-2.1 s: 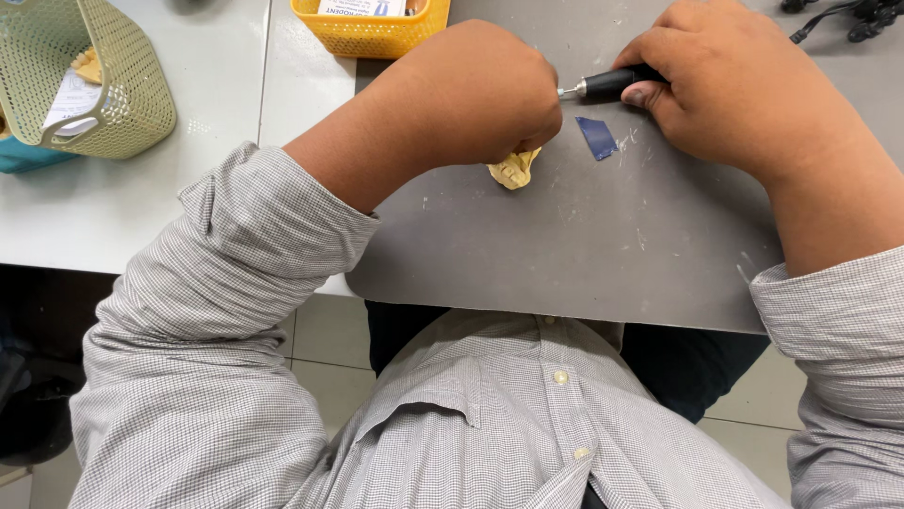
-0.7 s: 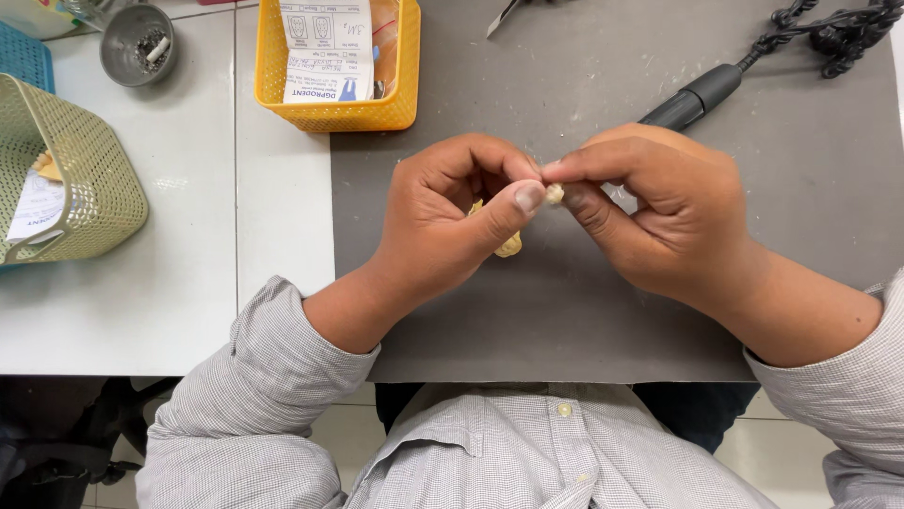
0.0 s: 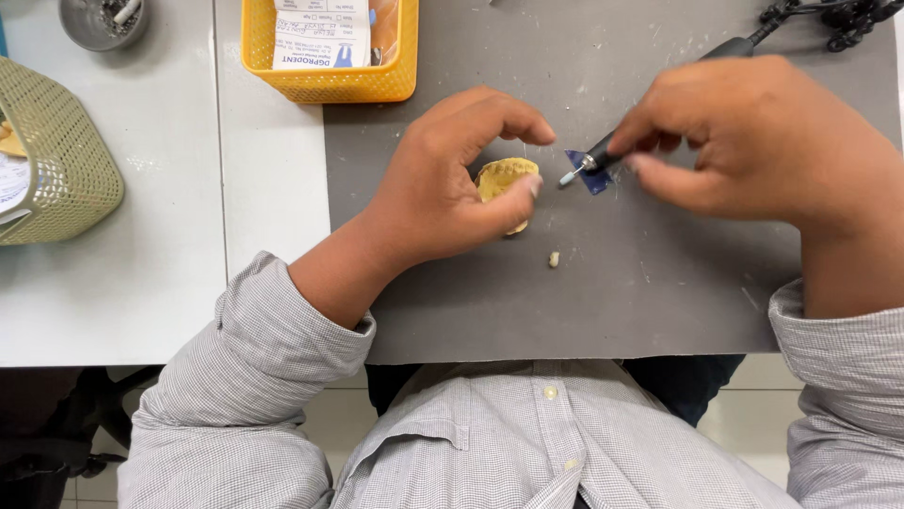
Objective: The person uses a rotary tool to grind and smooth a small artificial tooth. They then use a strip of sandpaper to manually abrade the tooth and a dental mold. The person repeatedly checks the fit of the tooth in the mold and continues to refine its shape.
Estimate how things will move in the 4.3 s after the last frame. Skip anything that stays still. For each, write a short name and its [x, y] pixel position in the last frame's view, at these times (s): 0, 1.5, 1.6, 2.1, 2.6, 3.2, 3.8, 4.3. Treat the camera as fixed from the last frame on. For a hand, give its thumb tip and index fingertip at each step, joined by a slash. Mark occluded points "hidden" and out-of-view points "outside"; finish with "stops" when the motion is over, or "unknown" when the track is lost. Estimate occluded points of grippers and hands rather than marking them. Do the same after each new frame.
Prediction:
black rotary tool with pale blue bit: [650, 116] hidden hidden [662, 100] outside [634, 128] [629, 139] [625, 139]
small artificial tooth: [554, 259] [593, 161] [599, 159] [542, 122] [557, 122] [552, 134] [554, 146] [552, 148]
left hand: [532, 180]/[537, 137] [562, 191]/[551, 165] [565, 192]/[554, 163] [562, 145]/[554, 116] [559, 140]/[551, 107] [552, 147]/[538, 123] [551, 158]/[538, 138] [551, 159]/[538, 140]
right hand: [635, 164]/[622, 145] [640, 151]/[621, 145] [656, 153]/[636, 142] [636, 85]/[637, 77] outside [550, 184]/[629, 133] [552, 192]/[631, 140] [552, 194]/[629, 141]

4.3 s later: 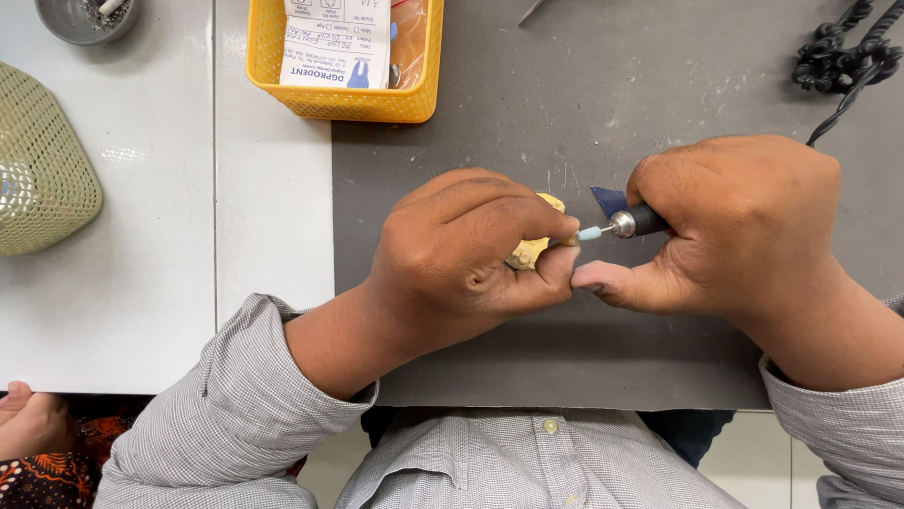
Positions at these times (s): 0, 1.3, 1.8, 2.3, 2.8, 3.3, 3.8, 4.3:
black rotary tool with pale blue bit: [651, 218] [647, 221] [675, 163] [699, 112] [720, 68] [718, 111] [677, 228] outside
small artificial tooth: [573, 238] [569, 235] [586, 111] [298, 143] [55, 170] outside [531, 253] [536, 243]
left hand: [569, 241]/[558, 227] [564, 240]/[553, 226] [563, 140]/[550, 116] outside outside outside [515, 275]/[494, 241] [546, 255]/[538, 232]

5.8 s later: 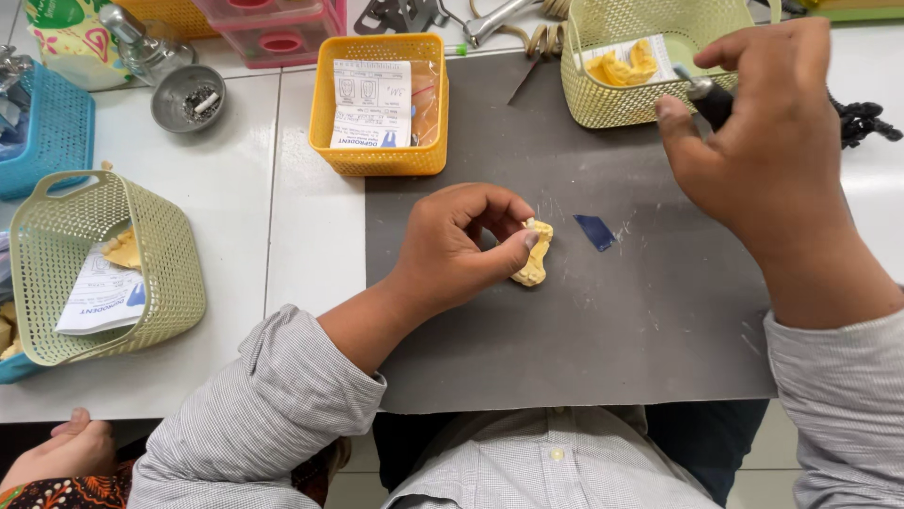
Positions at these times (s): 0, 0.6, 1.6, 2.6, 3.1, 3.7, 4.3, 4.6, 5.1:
black rotary tool with pale blue bit: [723, 110] [593, 228] [584, 249] [583, 253] [584, 257] stops
small artificial tooth: [530, 226] [533, 246] [529, 260] stops
left hand: [533, 237]/[527, 219] [528, 255]/[520, 238] [526, 266]/[516, 254] stops
right hand: [677, 110]/[716, 68] [541, 274]/[596, 228] [536, 291]/[595, 251] [538, 296]/[597, 254] [540, 299]/[596, 257] [542, 298]/[594, 255] [536, 298]/[596, 255] [538, 300]/[596, 259] [540, 300]/[600, 261]

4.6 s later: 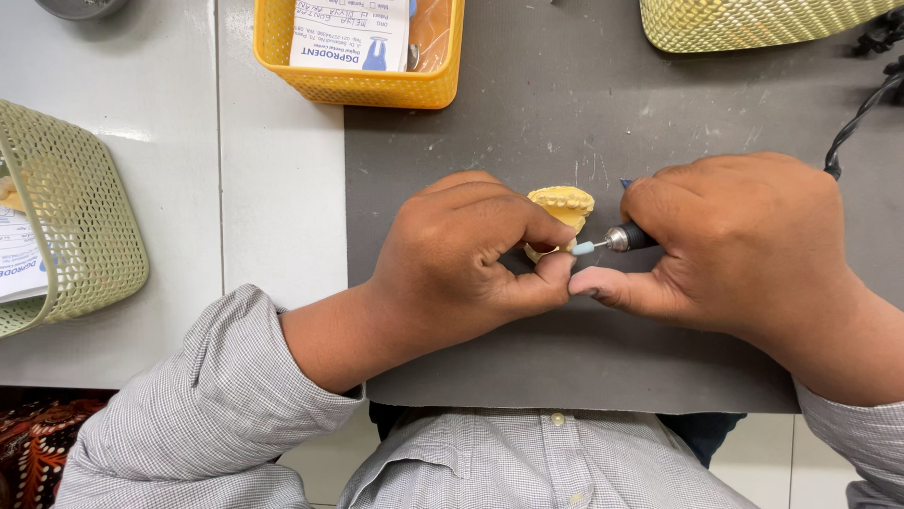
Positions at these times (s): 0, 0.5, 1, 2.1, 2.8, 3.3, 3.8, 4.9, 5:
black rotary tool with pale blue bit: [643, 235] [646, 237] [648, 233] [652, 237] [644, 242] [645, 245] [701, 281] [692, 278] [688, 279]
small artificial tooth: [569, 247] [572, 247] [573, 250] [575, 254] [572, 259] [572, 261] [590, 242] [604, 243] [602, 242]
left hand: [563, 251]/[552, 241] [564, 251]/[555, 237] [565, 258]/[556, 244] [569, 262]/[555, 244] [570, 268]/[552, 253] [570, 267]/[552, 253] [582, 265]/[583, 237] [582, 253]/[590, 231] [584, 251]/[591, 229]
right hand: [572, 283]/[660, 234] [573, 283]/[664, 237] [570, 287]/[668, 237] [567, 290]/[652, 235] [565, 296]/[664, 248] [570, 300]/[653, 249] [601, 250]/[621, 224] stops

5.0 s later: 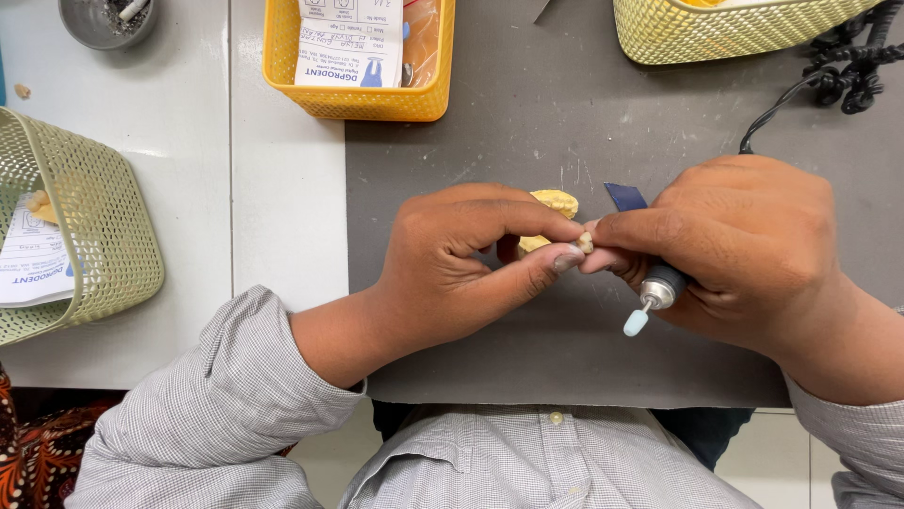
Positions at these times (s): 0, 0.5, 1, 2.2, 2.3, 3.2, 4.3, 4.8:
black rotary tool with pale blue bit: [667, 277] [654, 285] [651, 272] [643, 245] stops
small artificial tooth: [585, 243] [580, 243] [575, 248] [576, 263] stops
left hand: [567, 253]/[574, 231] [566, 256]/[570, 231] [573, 264]/[568, 235] [573, 277]/[562, 251] [573, 277]/[562, 251] [570, 276]/[559, 248] [570, 274]/[559, 249] [569, 274]/[554, 253]
right hand: [582, 256]/[604, 232] [600, 245]/[600, 230] [594, 255]/[607, 235] [562, 302]/[643, 249] stops

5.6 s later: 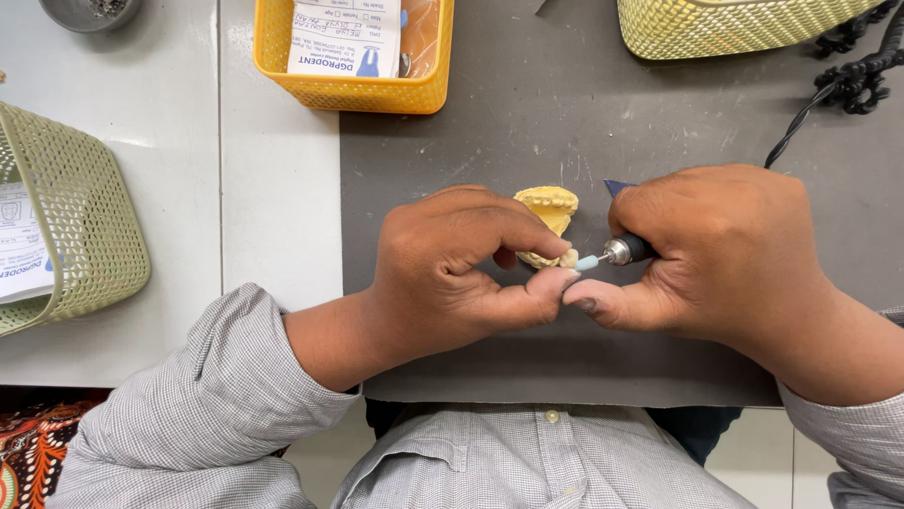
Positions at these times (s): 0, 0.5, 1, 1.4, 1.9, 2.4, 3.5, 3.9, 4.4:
black rotary tool with pale blue bit: [640, 247] [649, 239] [671, 289] [677, 283] [645, 243] [642, 248] [641, 250] [645, 256] [638, 258]
small artificial tooth: [568, 259] [573, 255] [575, 259] [575, 259] [574, 269] [571, 270] [567, 269] [573, 280] [568, 279]
left hand: [567, 271]/[552, 250] [570, 279]/[557, 246] [568, 285]/[572, 255] [567, 277]/[576, 255] [573, 287]/[559, 257] [571, 288]/[557, 262] [571, 286]/[554, 257] [575, 296]/[556, 267] [572, 295]/[557, 267]
right hand: [563, 293]/[650, 247] [568, 293]/[643, 234] [580, 255]/[591, 233] [573, 258]/[579, 233] [564, 300]/[645, 242] [559, 308]/[649, 254] stops

